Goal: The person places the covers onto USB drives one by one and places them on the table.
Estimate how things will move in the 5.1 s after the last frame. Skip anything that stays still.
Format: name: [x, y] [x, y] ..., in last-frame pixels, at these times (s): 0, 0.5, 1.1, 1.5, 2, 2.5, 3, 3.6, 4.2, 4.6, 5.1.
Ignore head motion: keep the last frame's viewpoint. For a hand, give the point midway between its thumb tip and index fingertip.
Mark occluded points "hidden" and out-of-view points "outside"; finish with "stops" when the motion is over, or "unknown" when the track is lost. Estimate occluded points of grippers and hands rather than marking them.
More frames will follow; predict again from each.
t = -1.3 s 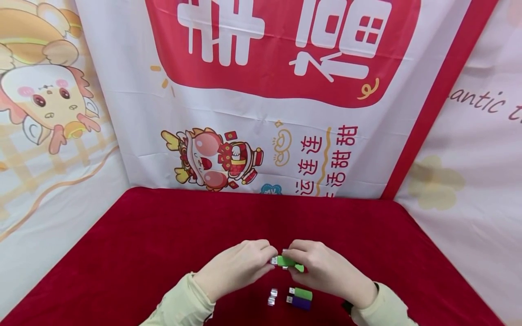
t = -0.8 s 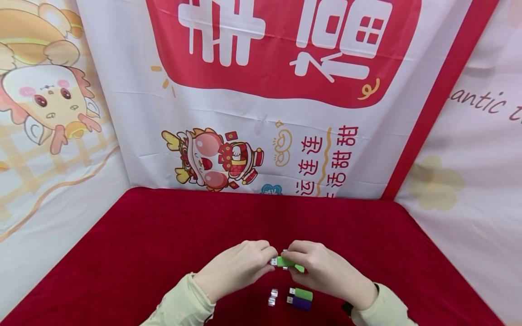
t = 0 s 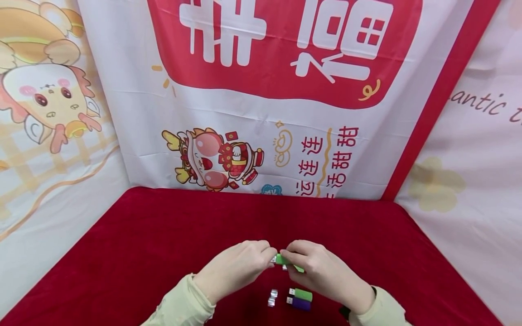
green USB drive: [281, 259] [282, 262] [292, 260] [296, 260] [297, 268] [296, 274] [296, 275] stops
clear USB cap: [273, 259] [271, 261] [282, 259] [286, 259] [287, 267] [287, 274] stops
left hand: [267, 263] [267, 266] [263, 264] [261, 269] stops
right hand: [280, 263] [279, 268] [288, 267] [293, 266] [296, 271] [296, 278] [294, 279] [296, 277] [298, 277] [297, 283] [295, 295]

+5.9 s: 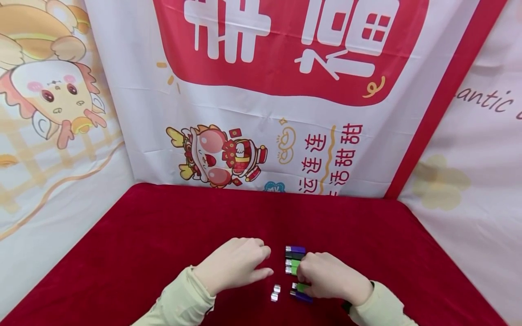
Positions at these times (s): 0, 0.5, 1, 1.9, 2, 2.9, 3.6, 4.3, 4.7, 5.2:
green USB drive: [300, 287] [300, 287] [301, 284] [309, 262] [310, 260] stops
left hand: [263, 269] [262, 270] [263, 272] [266, 280] [267, 280] [271, 284] stops
right hand: [301, 288] [301, 289] [302, 286] [304, 267] stops

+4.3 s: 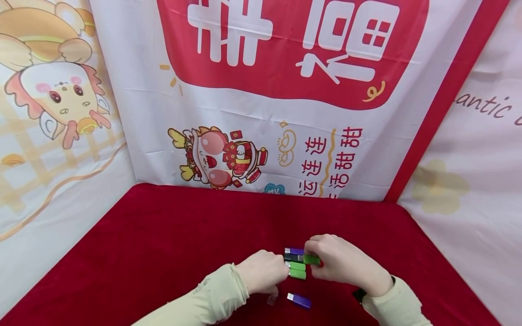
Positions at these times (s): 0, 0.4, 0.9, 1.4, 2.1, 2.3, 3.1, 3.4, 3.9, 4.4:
green USB drive: [310, 259] [310, 259] [309, 259] [310, 258] [310, 258] [310, 256] [302, 253] [301, 252] [294, 257] [289, 260]
clear USB cap: hidden hidden hidden [275, 289] [274, 276] [273, 267] [271, 254] [270, 253] [271, 257] [271, 259]
left hand: [270, 287] [270, 287] [269, 286] [272, 284] [266, 277] [269, 270] [266, 258] stops
right hand: [305, 266] [305, 265] [305, 265] [305, 265] [306, 264] [305, 263] [297, 258] [296, 257] [288, 263] [286, 265]

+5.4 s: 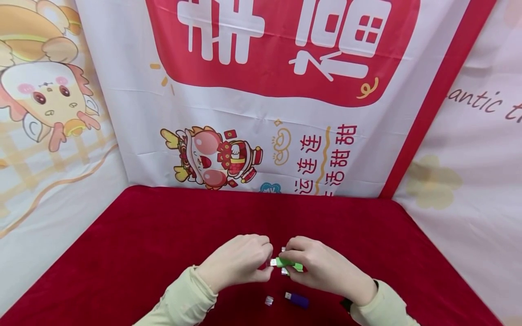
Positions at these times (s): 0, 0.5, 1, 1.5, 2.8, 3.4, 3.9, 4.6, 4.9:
green USB drive: [283, 263] [283, 259] [283, 256] [283, 255] [281, 253] [285, 254] [285, 254] [288, 248] [293, 256]
clear USB cap: [268, 263] [269, 259] [270, 256] [272, 255] [274, 253] [275, 254] [275, 254] [278, 248] [284, 255]
left hand: [262, 264] [262, 259] [263, 257] [264, 255] stops
right hand: [279, 266] [280, 264] [278, 262] [280, 260] [282, 255] [282, 260] [283, 259] [287, 253] [292, 259]

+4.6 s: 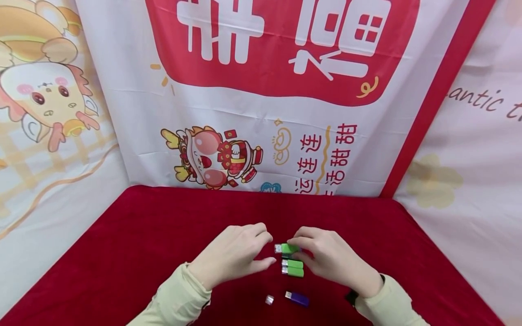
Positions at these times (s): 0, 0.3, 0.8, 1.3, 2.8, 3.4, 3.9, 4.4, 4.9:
green USB drive: [288, 248] [294, 255] [294, 270] [294, 276] stops
clear USB cap: [278, 248] [285, 254] [284, 270] [285, 276] stops
purple USB drive: [297, 298] [297, 298] [297, 298] [297, 298] [293, 296] [294, 297] [297, 298] [303, 278] [306, 265]
left hand: [267, 253] [268, 255] [266, 258] [265, 260] [265, 269] [263, 270] [262, 270] [264, 280] [261, 295]
right hand: [287, 253] [292, 259] [293, 272] [293, 278] [296, 302] [297, 302] [298, 299] [301, 281] [302, 268]

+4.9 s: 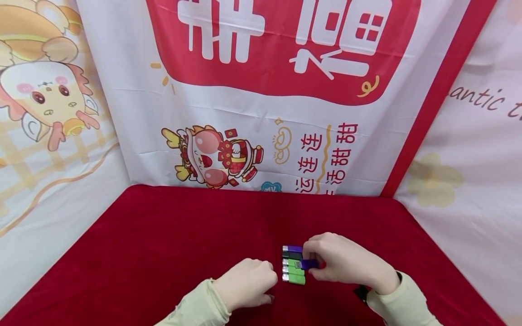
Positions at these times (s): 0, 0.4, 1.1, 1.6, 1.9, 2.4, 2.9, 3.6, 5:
purple USB drive: [308, 264] [308, 263] [309, 263] [309, 260] [304, 256] [294, 254] [294, 253] [291, 257] [290, 258]
clear USB cap: [272, 299] hidden hidden [265, 271] [264, 255] [269, 255] [268, 255] [272, 258] [277, 258]
left hand: [263, 295] [263, 298] [263, 299] [258, 274] [259, 260] [264, 258] [263, 259] [265, 261] [269, 260]
right hand: [304, 268] [303, 268] [304, 268] [304, 265] [299, 261] [290, 260] [289, 259] [286, 263] [285, 263]

